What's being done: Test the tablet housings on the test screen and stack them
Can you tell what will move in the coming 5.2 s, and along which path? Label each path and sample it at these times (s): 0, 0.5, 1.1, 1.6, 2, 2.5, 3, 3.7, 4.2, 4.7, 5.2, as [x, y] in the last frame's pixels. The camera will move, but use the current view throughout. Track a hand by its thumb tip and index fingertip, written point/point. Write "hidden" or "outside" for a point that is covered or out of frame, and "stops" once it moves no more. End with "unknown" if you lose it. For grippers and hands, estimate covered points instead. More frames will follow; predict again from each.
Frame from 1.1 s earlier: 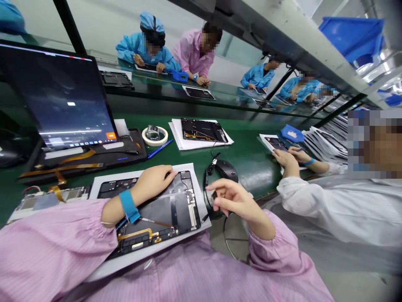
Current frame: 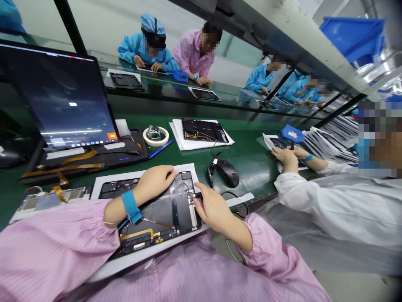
black computer mouse: [227, 173] [226, 169] [227, 167] [227, 171] [227, 171] [227, 171] [227, 171] [226, 170] [225, 172] [219, 173] [219, 173]
black cable with USB adapter: [211, 170] [212, 165] [212, 165] [214, 166] [216, 165] [211, 156] stops
black cable with angled plug: [204, 172] [204, 172] [204, 172] [204, 172] [204, 172] [192, 175] [191, 173] [194, 174] [194, 174] [192, 168] [192, 165]
left hand: [178, 172]/[173, 178] [178, 172]/[172, 179] [179, 170]/[174, 175] [178, 171]/[173, 178] [178, 171]/[171, 179] [177, 172]/[172, 179] [178, 172]/[172, 179] [179, 170]/[174, 175] [179, 170]/[173, 176] [179, 170]/[174, 176] [107, 131]/[112, 125]
right hand: [195, 200]/[194, 185] [227, 172]/[232, 159] [226, 169]/[232, 158] [194, 189]/[199, 196] [220, 170]/[216, 179] [199, 195]/[197, 192] [194, 199]/[194, 189] [227, 173]/[234, 160] [226, 174]/[231, 161] [204, 192]/[199, 196] [166, 150]/[162, 152]

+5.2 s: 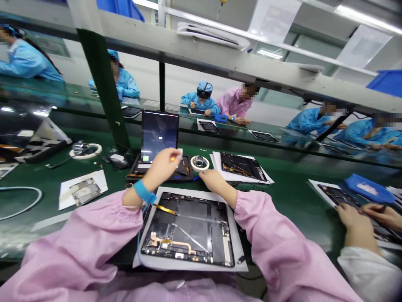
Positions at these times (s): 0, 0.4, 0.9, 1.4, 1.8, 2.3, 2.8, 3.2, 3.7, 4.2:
blue pen: [197, 177] [242, 181] [249, 216] [243, 216] [234, 199] [200, 176] [195, 175] [205, 181] stops
orange flex ribbon cable: [165, 209] [165, 209] [169, 209] [169, 210] [168, 208] [170, 208] [170, 191] [168, 190] [166, 177] [159, 171]
left hand: [177, 158]/[179, 154] [146, 158]/[140, 159] [179, 213]/[173, 209] [178, 217]/[169, 216] [173, 213]/[172, 216] [176, 213]/[174, 216] [178, 191]/[175, 193] [177, 189]/[174, 190] [173, 176]/[169, 177] [164, 167]/[162, 167]
right hand: [206, 178]/[202, 179] [231, 174]/[232, 173] [229, 210]/[232, 213] [226, 213]/[229, 216] [223, 196]/[222, 196] [208, 170]/[204, 163] [204, 174]/[199, 170] [202, 190]/[200, 188] [197, 195]/[199, 196] [199, 186]/[198, 195]

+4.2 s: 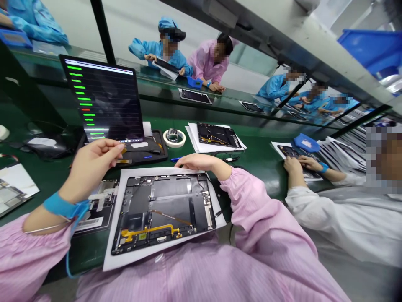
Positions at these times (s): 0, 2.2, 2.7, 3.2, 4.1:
black tablet housing on white sheet: [165, 211] [281, 162] stops
black tablet housing on white sheet: [217, 136] [222, 129] [203, 142] [190, 162] [167, 198]
orange flex ribbon cable: [119, 153] [131, 161] [119, 150] [109, 149] [139, 179]
left hand: [126, 147]/[123, 147] [143, 161]/[142, 160] [126, 146]/[125, 146] [119, 143]/[119, 143] [148, 178]/[149, 181]
right hand: [176, 163]/[177, 172] [243, 120]/[245, 121] [243, 141]/[241, 144] unknown

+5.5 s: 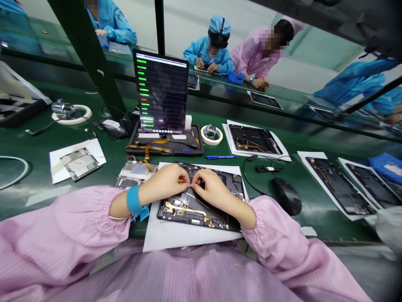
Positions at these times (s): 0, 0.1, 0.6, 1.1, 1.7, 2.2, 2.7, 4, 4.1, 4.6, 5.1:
black cable with straight plug: hidden hidden hidden hidden hidden hidden hidden [267, 219] [268, 213] [255, 203] [259, 210]
left hand: [187, 183]/[188, 186] [186, 182]/[189, 186] [178, 134]/[176, 121] [207, 154]/[204, 149] [181, 131]/[180, 119] [185, 143]/[186, 128] [159, 125]/[156, 107] [223, 174]/[217, 175] [222, 176]/[217, 176] [220, 172]/[215, 173] [228, 172]/[220, 176]
right hand: [193, 185]/[193, 185] [194, 185]/[193, 185] [196, 182]/[195, 183] [201, 187]/[200, 186] [242, 196]/[237, 195] [236, 197]/[231, 198] [232, 196]/[228, 196] [264, 223]/[254, 217] [267, 215]/[257, 211] [251, 202]/[245, 200] [253, 209]/[247, 206]

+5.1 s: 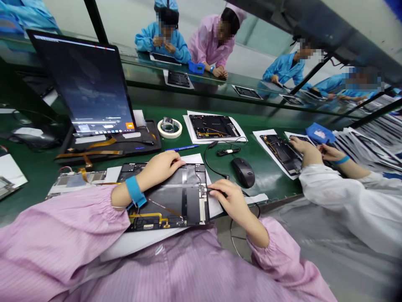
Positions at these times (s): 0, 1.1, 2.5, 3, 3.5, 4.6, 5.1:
left hand: [184, 160]/[179, 166] [183, 165]/[177, 170] [71, 118]/[64, 107] [76, 97]/[73, 97] [52, 82]/[38, 68] [118, 113]/[110, 87] [171, 149]/[170, 148]

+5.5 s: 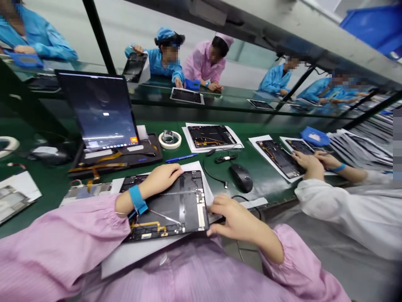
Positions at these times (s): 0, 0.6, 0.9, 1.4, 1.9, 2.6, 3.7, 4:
black cable with USB adapter: [224, 159] [221, 158] [218, 162] [224, 168] [223, 168] [227, 166] [222, 166] [220, 165]
right hand: [209, 224]/[208, 214] [235, 188]/[232, 180] [214, 198]/[209, 194] [208, 193]/[210, 194] [205, 194]/[208, 195] [239, 174]/[241, 163] [201, 195]/[208, 204] [230, 186]/[222, 189]

